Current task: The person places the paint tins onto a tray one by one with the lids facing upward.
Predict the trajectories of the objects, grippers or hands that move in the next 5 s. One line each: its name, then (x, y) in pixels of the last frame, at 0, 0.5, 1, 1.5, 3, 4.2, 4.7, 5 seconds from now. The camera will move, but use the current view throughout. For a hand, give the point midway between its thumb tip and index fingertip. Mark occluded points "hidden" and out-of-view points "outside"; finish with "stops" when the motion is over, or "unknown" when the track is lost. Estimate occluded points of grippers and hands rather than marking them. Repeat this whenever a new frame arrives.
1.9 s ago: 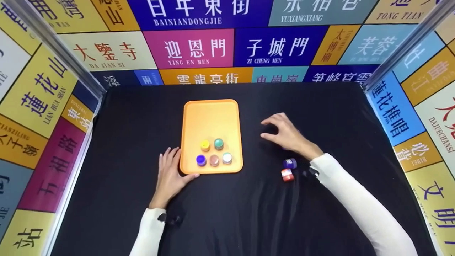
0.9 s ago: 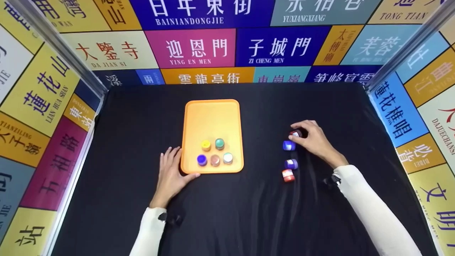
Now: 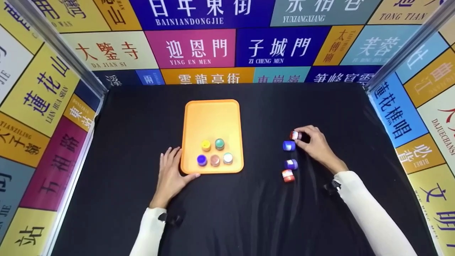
dark red paint tin: (296, 135) (296, 135) (296, 133) (287, 129) (243, 129) (217, 129) (211, 129) (210, 129)
right hand: (299, 133) (300, 134) (301, 132) (293, 128) (247, 127) (217, 126) (211, 126) (212, 126)

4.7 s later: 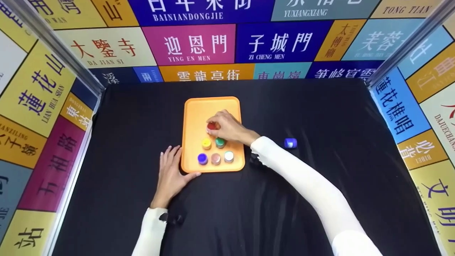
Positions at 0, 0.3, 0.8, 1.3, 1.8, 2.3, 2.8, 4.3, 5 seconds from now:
right hand: (212, 124) (212, 124) (234, 120) (251, 117) (264, 118) (277, 126) (287, 131) (295, 140) (297, 140)

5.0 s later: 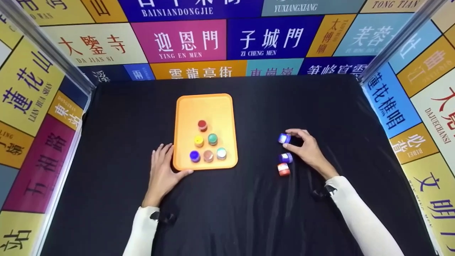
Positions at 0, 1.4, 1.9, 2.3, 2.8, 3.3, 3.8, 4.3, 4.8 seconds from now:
blue paint tin: (284, 139) (270, 127) (253, 125) (242, 126) (233, 125) (226, 128) (218, 129) stops
right hand: (290, 136) (273, 124) (256, 123) (244, 123) (235, 122) (228, 125) (220, 127) (218, 125) (222, 121)

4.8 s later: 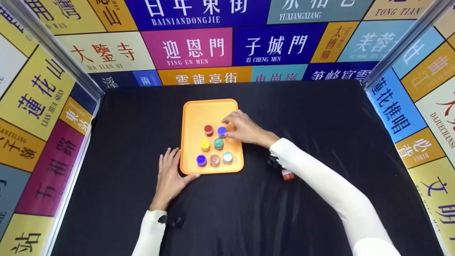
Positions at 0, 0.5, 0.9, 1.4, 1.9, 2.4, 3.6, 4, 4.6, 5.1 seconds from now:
purple paint tin: (289, 163) (289, 163) (289, 163) (289, 163) (289, 163) (291, 161) (291, 156) (279, 151) (267, 142) (255, 134)
right hand: (228, 126) (247, 129) (259, 137) (273, 145) (286, 151) (294, 156) (294, 155) (284, 148) (270, 139) (259, 132)

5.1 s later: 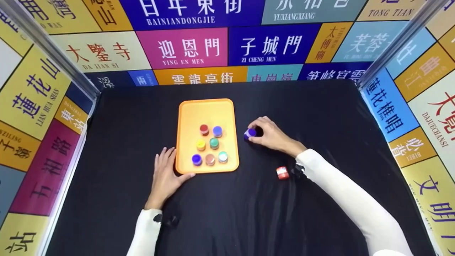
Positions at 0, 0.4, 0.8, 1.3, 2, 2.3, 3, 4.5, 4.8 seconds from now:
purple paint tin: (250, 134) (246, 133) (243, 131) (236, 129) (228, 131) stops
right hand: (254, 131) (250, 130) (246, 129) (238, 127) (232, 128) (239, 129) (252, 142) (273, 167) (277, 168)

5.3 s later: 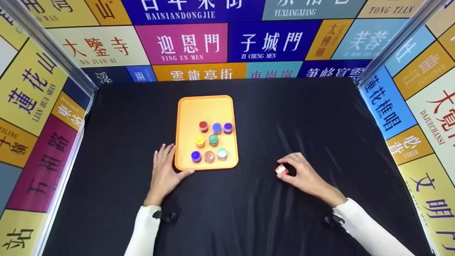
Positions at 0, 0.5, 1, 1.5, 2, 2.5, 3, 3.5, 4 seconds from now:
orange-red paint tin: (282, 170) (281, 173) (278, 167) (270, 156) (260, 149) (253, 144) (244, 140) (235, 137) (228, 138)
right hand: (282, 166) (283, 171) (280, 165) (272, 154) (264, 147) (256, 143) (246, 138) (236, 135) (230, 135)

